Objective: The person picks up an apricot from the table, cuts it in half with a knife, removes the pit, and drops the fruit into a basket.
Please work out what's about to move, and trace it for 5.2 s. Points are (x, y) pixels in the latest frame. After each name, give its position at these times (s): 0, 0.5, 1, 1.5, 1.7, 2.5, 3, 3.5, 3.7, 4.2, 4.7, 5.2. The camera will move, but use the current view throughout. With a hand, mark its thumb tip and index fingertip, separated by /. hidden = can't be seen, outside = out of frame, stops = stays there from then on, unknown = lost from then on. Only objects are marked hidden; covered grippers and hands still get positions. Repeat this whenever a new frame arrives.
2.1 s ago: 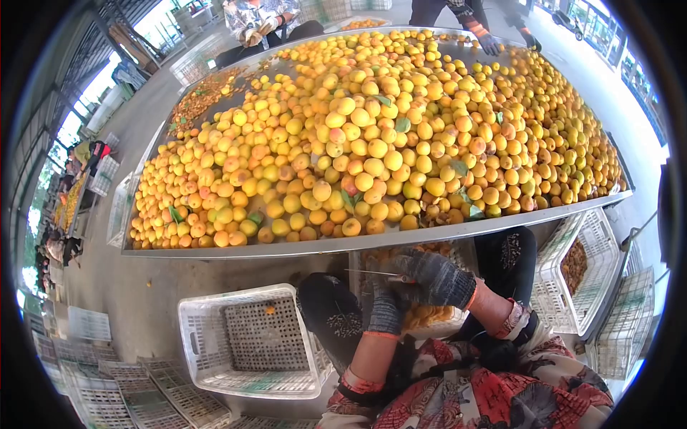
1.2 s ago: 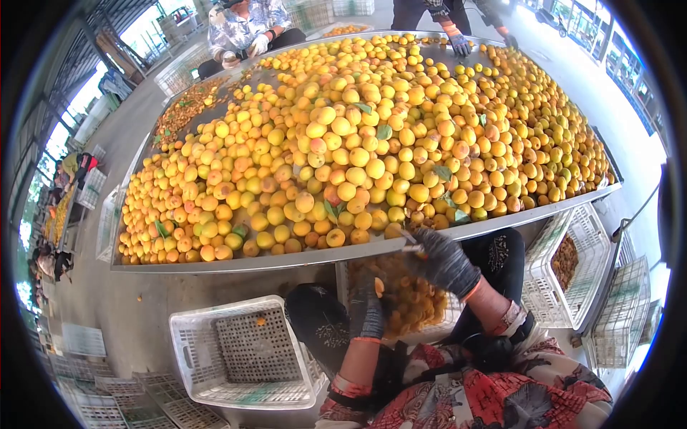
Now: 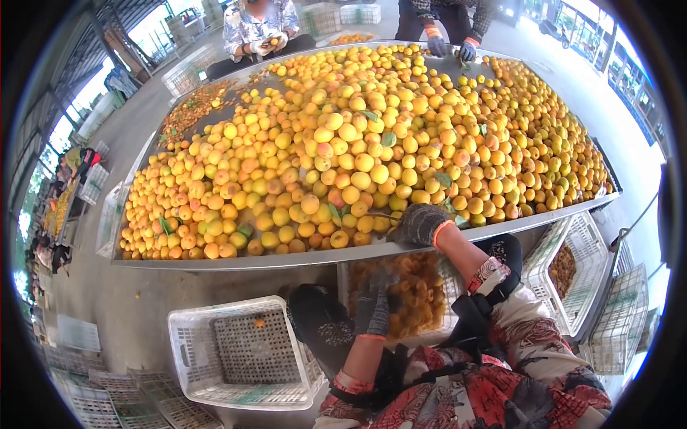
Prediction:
curved knife with pitting scoop: (395, 219) (390, 253) (391, 250) (372, 272) (375, 269) (372, 273) (373, 273) (381, 269) (377, 269) (386, 265) (383, 275) (405, 264)
yellow-orange apricot: (395, 231) (370, 258) (345, 267) (351, 266) (357, 266) (353, 263) (355, 263) (366, 265) (362, 265) (378, 281) (379, 285) (358, 278)
left hand: (381, 278)/(390, 274) (370, 263)/(370, 251) (330, 269)/(346, 250) (339, 271)/(348, 252) (351, 275)/(347, 258) (355, 269)/(350, 256) (353, 267)/(355, 256) (363, 274)/(356, 259) (365, 266)/(365, 255) (363, 278)/(370, 270) (362, 270)/(372, 264) (340, 273)/(357, 264)
right hand: (396, 234)/(408, 229) (385, 267)/(384, 246) (402, 276)/(395, 250) (380, 296)/(375, 272) (389, 292)/(376, 273) (380, 303)/(363, 282) (382, 302)/(374, 266) (406, 296)/(387, 287) (402, 296)/(383, 279) (381, 299)/(372, 262) (379, 301)/(376, 262) (409, 292)/(401, 259)

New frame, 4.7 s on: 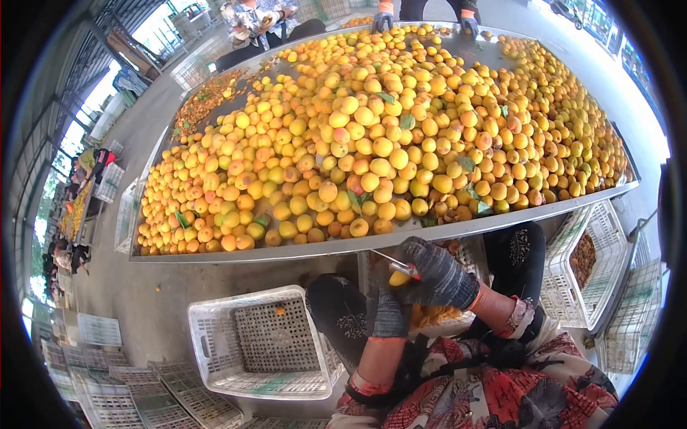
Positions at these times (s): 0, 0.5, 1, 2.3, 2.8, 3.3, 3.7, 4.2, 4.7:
curved knife with pitting scoop: (404, 266) (427, 255) (478, 203) (457, 191) (435, 242) (421, 251) (424, 238) (355, 217) (382, 223)
yellow-orange apricot: (399, 277) (378, 269) (402, 276) (390, 276) (385, 268) (403, 267) (399, 277) hidden hidden
yellow-orange apricot: (360, 227) (360, 227) (360, 227) (360, 227) (360, 227) (360, 227) (360, 227) (357, 226) (370, 252)
left hand: (382, 261)/(393, 254) (359, 264)/(377, 254) (385, 264)/(394, 258) (377, 258)/(386, 252) (368, 260)/(386, 249) (387, 263)/(400, 249) (388, 269)/(397, 265) (398, 274)/(397, 266) (360, 267)/(357, 251)
right hand: (400, 294)/(396, 253) (431, 284)/(422, 249) (447, 224)/(442, 206) (440, 212)/(429, 203) (420, 258)/(417, 238) (414, 263)/(412, 246) (418, 259)/(418, 240) (357, 232)/(360, 217) (376, 248)/(371, 238)

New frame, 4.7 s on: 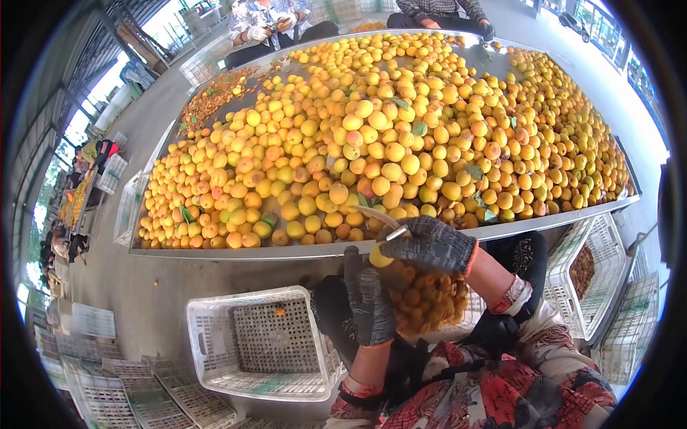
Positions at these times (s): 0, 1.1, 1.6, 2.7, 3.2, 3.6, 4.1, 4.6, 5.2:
curved knife with pitting scoop: (395, 226) (410, 268) (412, 274) (400, 263) (405, 264) (412, 261) (411, 264) (404, 269) (443, 249)
yellow-orange apricot: (381, 254) (386, 262) (386, 263) (383, 254) (386, 254) (391, 250) (394, 256) (392, 254) (379, 268)
left hand: (372, 269)/(368, 253) (375, 267)/(384, 248) (377, 270)/(388, 248) (389, 263)/(383, 248) (381, 262)/(379, 248) (390, 259)/(386, 244) (398, 261)/(391, 249) (391, 258)/(394, 253) (367, 269)/(375, 264)
right hand: (388, 250)/(383, 240) (412, 295)/(407, 264) (413, 298)/(411, 260) (417, 299)/(396, 279) (414, 300)/(404, 268) (451, 257)/(412, 261) (430, 289)/(408, 272) (419, 298)/(411, 260) (441, 284)/(426, 264)

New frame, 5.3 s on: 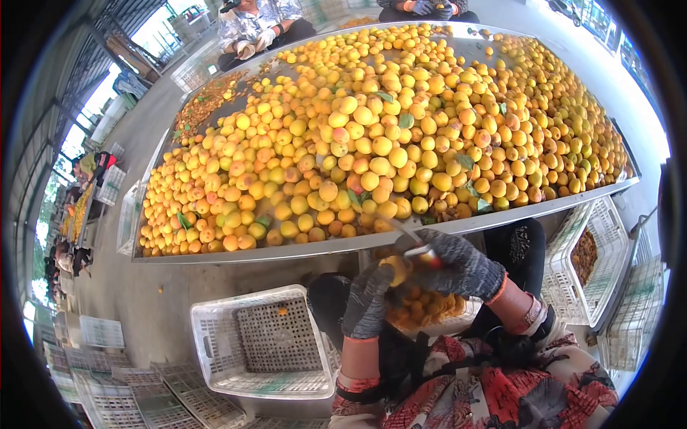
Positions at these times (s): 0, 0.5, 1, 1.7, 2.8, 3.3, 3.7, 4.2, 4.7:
curved knife with pitting scoop: (418, 242) (431, 258) (423, 256) (473, 206) (431, 249) (408, 258) (413, 273) (430, 195) (395, 203)
yellow-orange apricot: (394, 269) (397, 271) (396, 264) (406, 277) hidden hidden hidden hidden hidden
left hand: (378, 270)/(386, 267) (368, 261)/(380, 254) (406, 272)/(396, 255) (409, 266)/(406, 257) (402, 250)/(417, 244) (385, 255)/(399, 253) (389, 254)/(399, 253) (414, 277)/(406, 262) (384, 260)/(383, 248)
right hand: (421, 286)/(407, 249) (402, 285)/(405, 250) (412, 281)/(412, 244) (456, 220)/(442, 208) (400, 261)/(400, 239) (407, 274)/(401, 247) (416, 284)/(407, 261) (426, 214)/(427, 194) (392, 230)/(396, 212)

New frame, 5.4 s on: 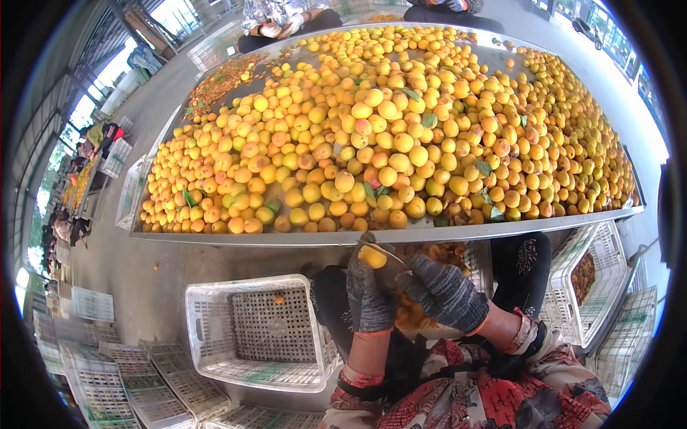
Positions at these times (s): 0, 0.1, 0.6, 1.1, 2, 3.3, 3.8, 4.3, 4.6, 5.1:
curved knife with pitting scoop: (403, 264) (404, 265) (414, 267) (421, 260) (421, 261) (418, 256) (437, 253) (497, 200) (491, 209) (475, 236)
yellow-orange apricot: (372, 256) (373, 257) (391, 264) (397, 255) (402, 258) (414, 272) (392, 262) (379, 268) (403, 271) (409, 273)
left hand: (355, 262)/(369, 241) (355, 264)/(370, 241) (391, 268)/(390, 252) (395, 261)/(393, 246) (403, 266)/(395, 246) (411, 280)/(403, 258) (383, 258)/(390, 247) (362, 257)/(377, 245) (409, 262)/(407, 252) (399, 261)/(408, 253)
right hand: (418, 295)/(408, 277) (413, 302)/(401, 279) (418, 295)/(407, 275) (433, 300)/(413, 273) (432, 283)/(418, 264) (414, 291)/(408, 244) (423, 285)/(422, 252) (477, 210)/(469, 194) (467, 210)/(461, 201) (440, 240)/(438, 222)

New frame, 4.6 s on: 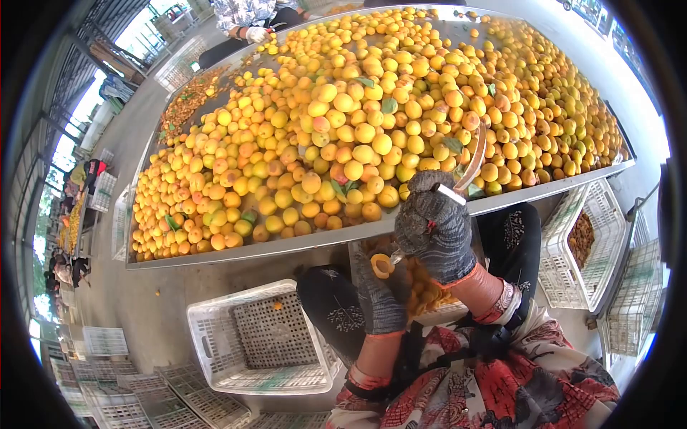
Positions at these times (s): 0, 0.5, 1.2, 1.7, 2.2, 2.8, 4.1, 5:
curved knife with pitting scoop: (456, 191) (442, 223) (444, 196) (418, 235) (385, 265) (402, 251) (410, 155) (366, 181)
left hand: (384, 255)/(383, 244) (370, 257)/(381, 246) (387, 259)/(380, 247) (383, 248)/(391, 236) (369, 245)/(383, 238) (365, 241)/(382, 237) (379, 257)/(378, 240) (252, 214)/(253, 206)
right hand: (428, 197)/(422, 187) (403, 233)/(400, 213) (419, 204)/(411, 194) (382, 258)/(380, 245) (389, 274)/(374, 251) (409, 257)/(399, 235) (392, 169)/(388, 158) (358, 202)/(351, 186)

